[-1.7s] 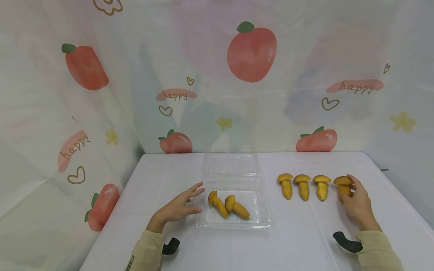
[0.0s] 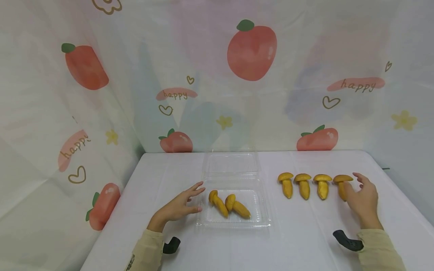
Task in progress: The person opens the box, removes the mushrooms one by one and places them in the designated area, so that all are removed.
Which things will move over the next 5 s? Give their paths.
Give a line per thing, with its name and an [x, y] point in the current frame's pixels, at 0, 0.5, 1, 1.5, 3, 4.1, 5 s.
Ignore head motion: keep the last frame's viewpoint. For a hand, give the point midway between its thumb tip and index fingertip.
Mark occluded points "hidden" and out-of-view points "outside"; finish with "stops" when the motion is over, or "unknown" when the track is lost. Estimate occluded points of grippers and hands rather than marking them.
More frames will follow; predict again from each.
right hand: [359, 177] [346, 172] [327, 170] [315, 171] [268, 190] [247, 200] [239, 206]

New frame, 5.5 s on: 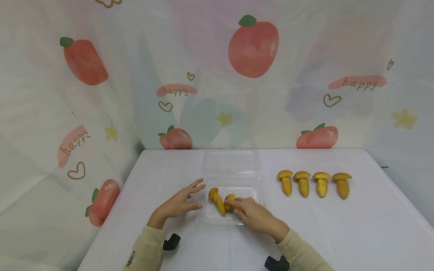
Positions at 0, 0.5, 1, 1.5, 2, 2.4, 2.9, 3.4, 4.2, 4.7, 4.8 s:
yellow-brown mushroom: [232, 203] [232, 202] [237, 197] [241, 195] [248, 189] [255, 185] [264, 178] [276, 175] [297, 171] [313, 169] [315, 169]
right hand: [237, 206] [238, 204] [240, 199] [245, 196] [251, 190] [258, 185] [268, 178] [281, 175] [300, 172] [316, 169] [319, 168]

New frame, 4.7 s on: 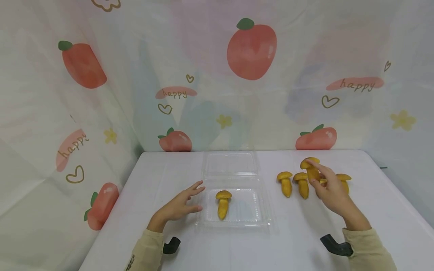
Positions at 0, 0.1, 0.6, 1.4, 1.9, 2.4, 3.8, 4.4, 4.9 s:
yellow-brown mushroom: [312, 170] [315, 170] [330, 169] [349, 171] [362, 174] [365, 180] [363, 186] stops
right hand: [316, 170] [318, 169] [333, 167] [353, 168] [365, 171] [371, 176] [370, 183] [370, 181] [373, 182]

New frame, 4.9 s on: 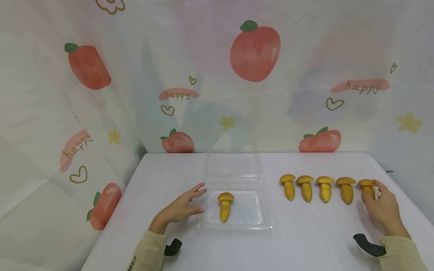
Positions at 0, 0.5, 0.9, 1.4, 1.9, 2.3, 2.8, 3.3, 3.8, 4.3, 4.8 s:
right hand: [378, 185] [379, 179] [367, 176] [348, 173] [329, 174] [314, 176] [293, 181] [266, 193] [245, 203] [238, 205] [236, 203]

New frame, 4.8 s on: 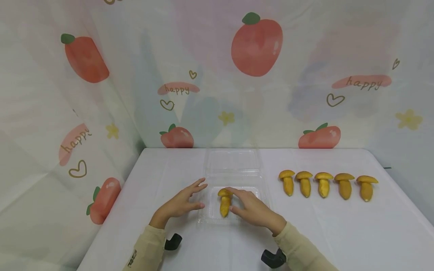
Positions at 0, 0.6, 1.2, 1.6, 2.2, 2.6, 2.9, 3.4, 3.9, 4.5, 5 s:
yellow-brown mushroom: [225, 202] [223, 201] [225, 198] [230, 195] [245, 188] [259, 182] [269, 180] [295, 173] [318, 168] [342, 168] [364, 172]
right hand: [235, 198] [229, 201] [229, 197] [233, 193] [249, 188] [264, 185] [275, 182] [301, 176] [324, 170] [348, 168] [367, 170]

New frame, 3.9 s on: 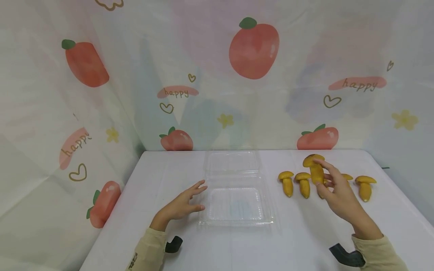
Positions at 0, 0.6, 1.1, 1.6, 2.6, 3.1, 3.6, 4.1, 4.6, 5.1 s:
yellow-brown mushroom: [316, 169] [340, 168] [362, 172] [373, 177] [387, 188] [391, 186] stops
right hand: [322, 171] [346, 168] [365, 170] [378, 175] [394, 186] [400, 185] [397, 188] [397, 187] [395, 186] [399, 187]

